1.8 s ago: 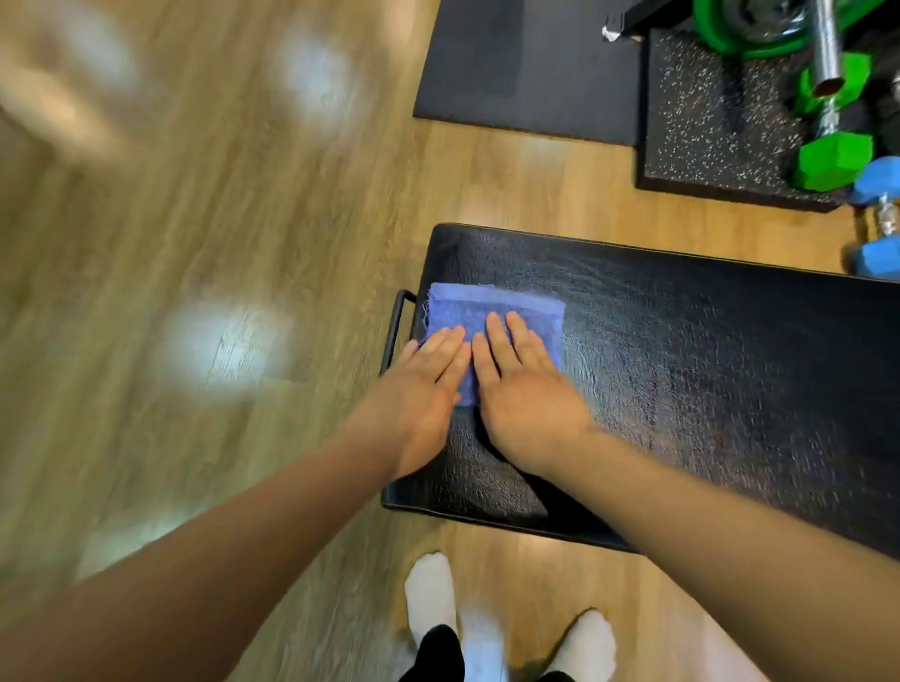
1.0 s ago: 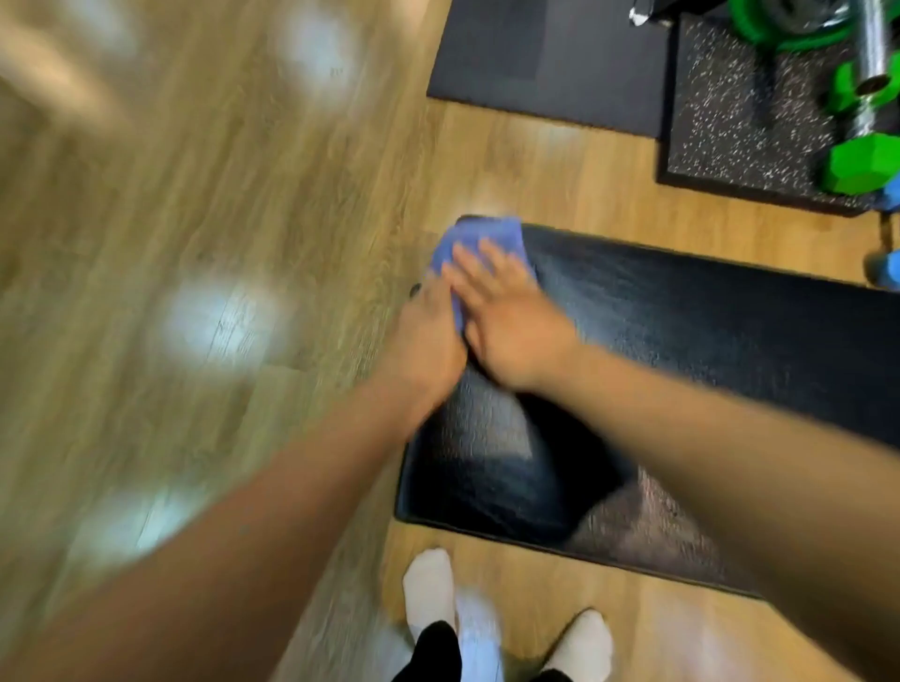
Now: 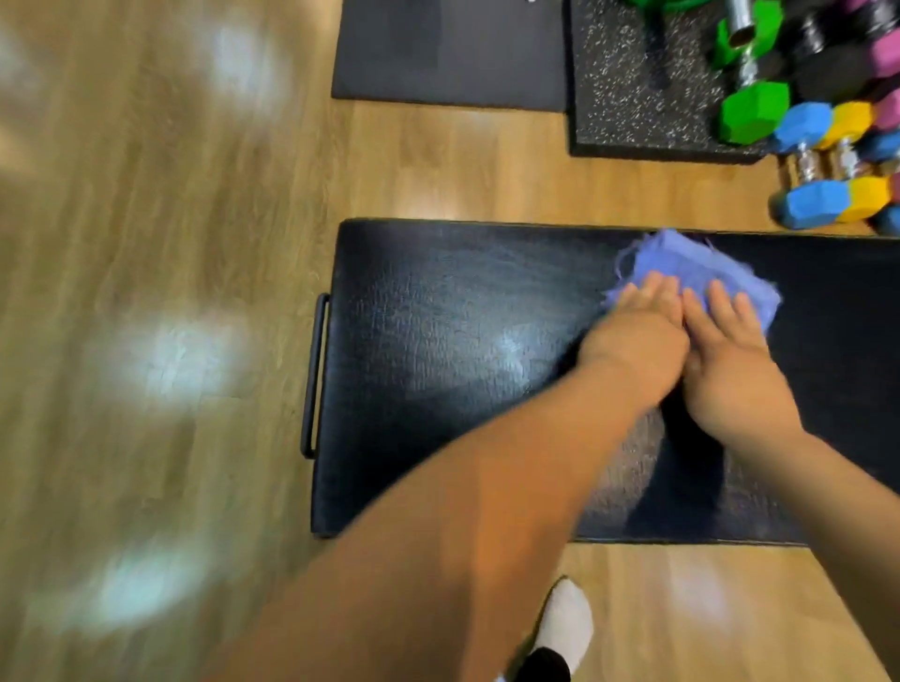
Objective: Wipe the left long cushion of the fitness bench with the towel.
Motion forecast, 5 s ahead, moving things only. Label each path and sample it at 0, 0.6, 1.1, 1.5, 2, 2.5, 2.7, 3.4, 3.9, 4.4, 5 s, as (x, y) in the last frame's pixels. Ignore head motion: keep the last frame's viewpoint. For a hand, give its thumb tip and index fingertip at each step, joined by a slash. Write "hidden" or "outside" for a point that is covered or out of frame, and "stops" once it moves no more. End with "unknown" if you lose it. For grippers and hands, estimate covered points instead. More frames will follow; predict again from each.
blue towel: (693, 281) (434, 381) outside (715, 444) outside outside (876, 246) (555, 246) (504, 234) (462, 338) (765, 409)
right hand: (689, 346)/(692, 299) (468, 454)/(442, 395) outside/(881, 461) (770, 527)/(714, 470) outside outside (842, 295)/(842, 227) (520, 277)/(508, 221) (524, 278)/(495, 227) (440, 407)/(430, 346) (774, 484)/(746, 430)

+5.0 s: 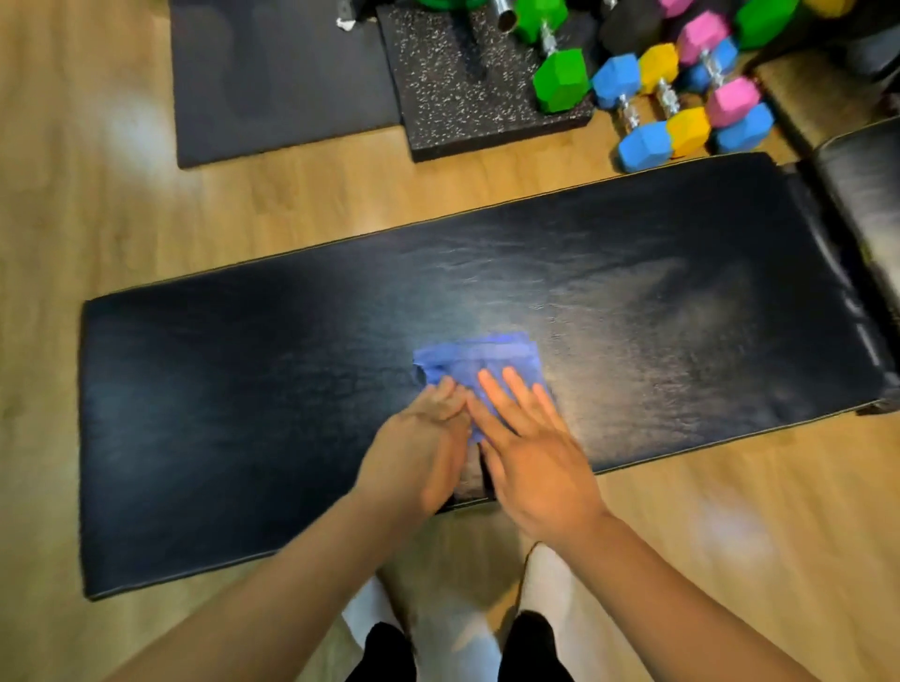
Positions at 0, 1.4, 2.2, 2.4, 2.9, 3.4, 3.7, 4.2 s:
blue towel: (481, 371) (523, 208) (95, 315) (91, 319) (118, 520) (312, 502) (494, 457) (791, 381)
left hand: (474, 436)/(477, 429) (411, 239)/(425, 223) (48, 394)/(71, 386) (2, 409)/(20, 401) (92, 478)/(92, 479) (315, 552)/(308, 523) (490, 504)/(486, 501) (795, 454)/(797, 420)
right hand: (498, 439)/(482, 393) (431, 221)/(427, 225) (66, 361)/(99, 352) (58, 381)/(102, 369) (102, 616)/(97, 598) (399, 562)/(390, 551) (548, 523)/(527, 503) (845, 439)/(808, 431)

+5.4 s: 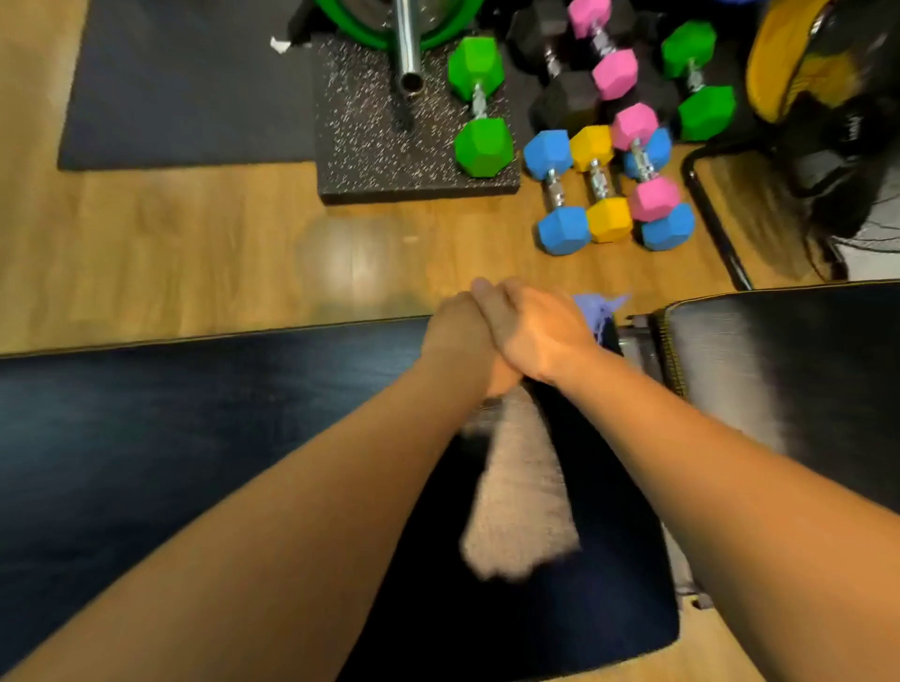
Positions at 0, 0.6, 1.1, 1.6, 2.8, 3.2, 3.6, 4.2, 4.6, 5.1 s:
blue towel: (591, 312) (358, 329) (406, 518) (492, 432) (283, 368) (162, 483) outside outside outside outside
left hand: (497, 335)/(489, 301) (355, 345)/(345, 337) (376, 664)/(370, 608) (460, 550)/(459, 518) (238, 455)/(246, 411) (110, 561)/(128, 505) outside outside outside outside
right hand: (452, 288)/(472, 308) (362, 320)/(365, 319) (405, 621)/(383, 565) (501, 543)/(465, 481) (280, 447)/(239, 390) (154, 525)/(109, 481) outside outside outside outside

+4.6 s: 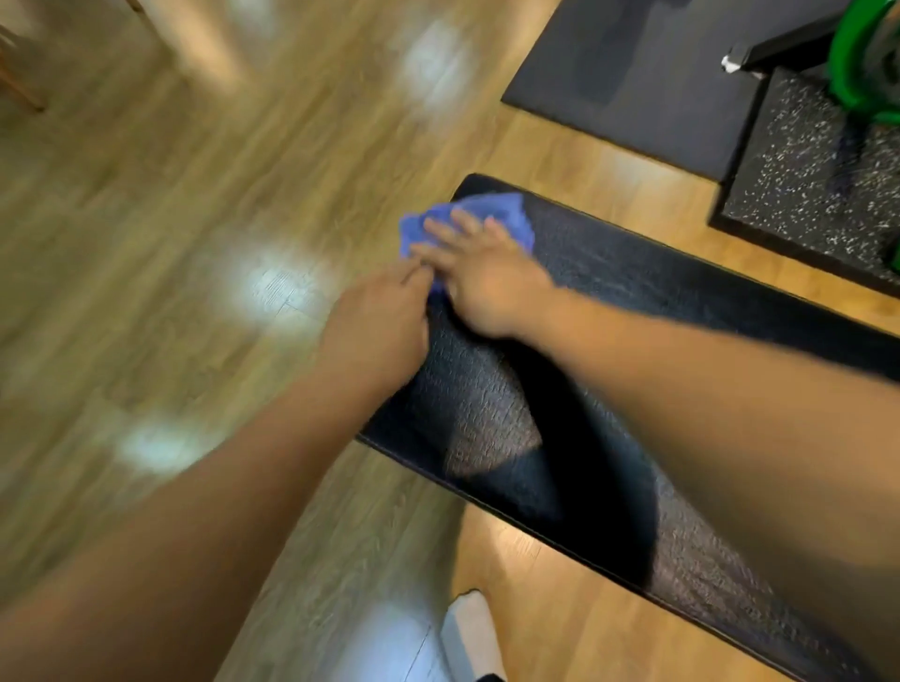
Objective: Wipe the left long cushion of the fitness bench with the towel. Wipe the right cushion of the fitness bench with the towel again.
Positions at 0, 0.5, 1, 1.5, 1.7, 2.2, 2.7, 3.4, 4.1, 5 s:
blue towel: (467, 231) (488, 377) (632, 531) (830, 348) (819, 556) outside outside outside outside outside
left hand: (407, 298)/(417, 282) (456, 396)/(465, 350) (596, 628)/(580, 559) (789, 392)/(783, 343) (772, 635)/(744, 549) outside outside outside outside outside
right hand: (455, 265)/(425, 228) (485, 453)/(455, 423) (658, 632)/(594, 566) (832, 424)/(801, 357) outside/(783, 592) outside outside outside outside outside

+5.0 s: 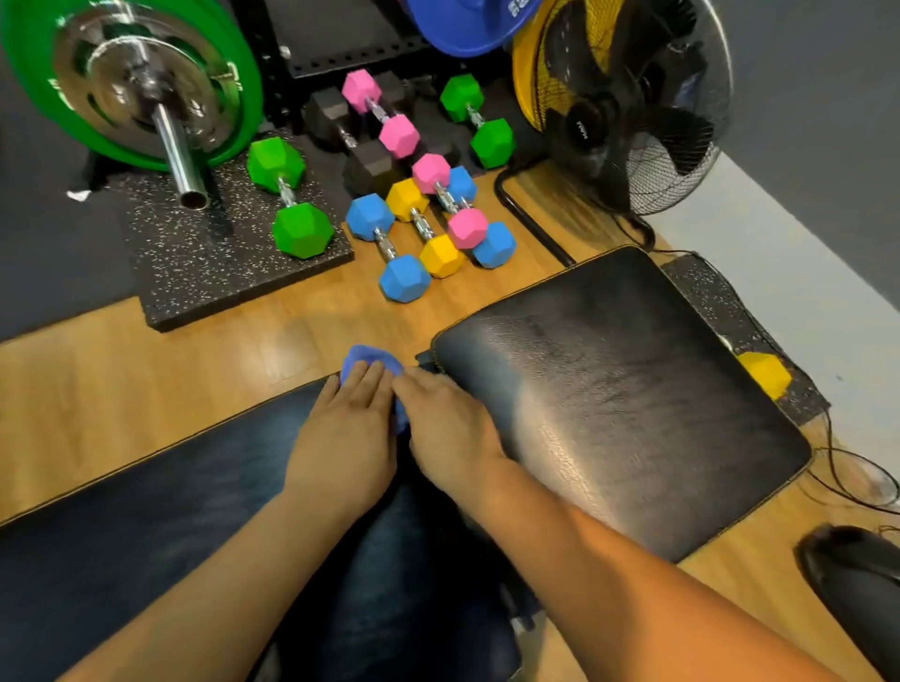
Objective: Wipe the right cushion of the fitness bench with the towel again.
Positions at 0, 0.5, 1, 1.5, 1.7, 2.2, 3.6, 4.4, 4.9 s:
blue towel: (374, 373) (551, 335) (540, 301) (608, 254) (609, 250) (490, 311) (667, 530) (455, 357) (589, 526)
left hand: (399, 415)/(402, 366) (572, 411)/(551, 363) (541, 350)/(530, 335) (612, 288)/(611, 273) (613, 269)/(603, 264) (487, 313)/(485, 320) (602, 600)/(613, 553) (478, 441)/(463, 396) (610, 634)/(593, 573)
right hand: (417, 403)/(397, 375) (604, 384)/(549, 360) (564, 337)/(517, 313) (648, 274)/(594, 252) (650, 267)/(603, 241) (522, 296)/(503, 291) (668, 633)/(655, 549) (478, 403)/(450, 368) (656, 601)/(595, 549)

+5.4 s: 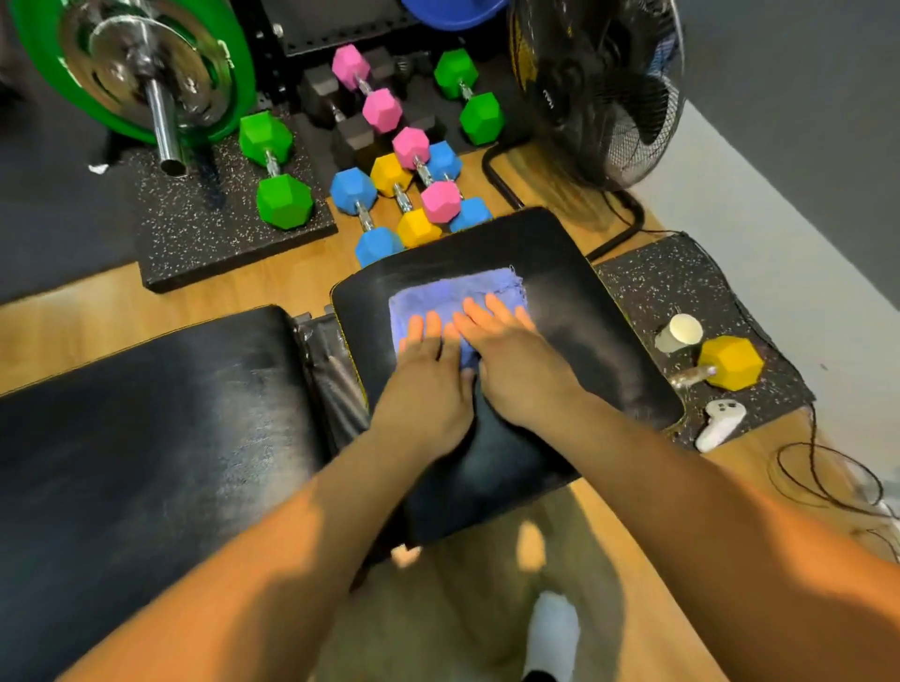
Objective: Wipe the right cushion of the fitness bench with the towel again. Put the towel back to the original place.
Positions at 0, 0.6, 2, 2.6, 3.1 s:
blue towel: (457, 305) (518, 210) (559, 304) (541, 213) (686, 440)
left hand: (463, 360)/(449, 317) (511, 268)/(514, 239) (560, 342)/(546, 305) (523, 237)/(521, 241) (659, 529)/(669, 504)
right hand: (485, 350)/(459, 303) (555, 262)/(523, 240) (602, 335)/(572, 315) (574, 236)/(556, 234) (730, 491)/(695, 463)

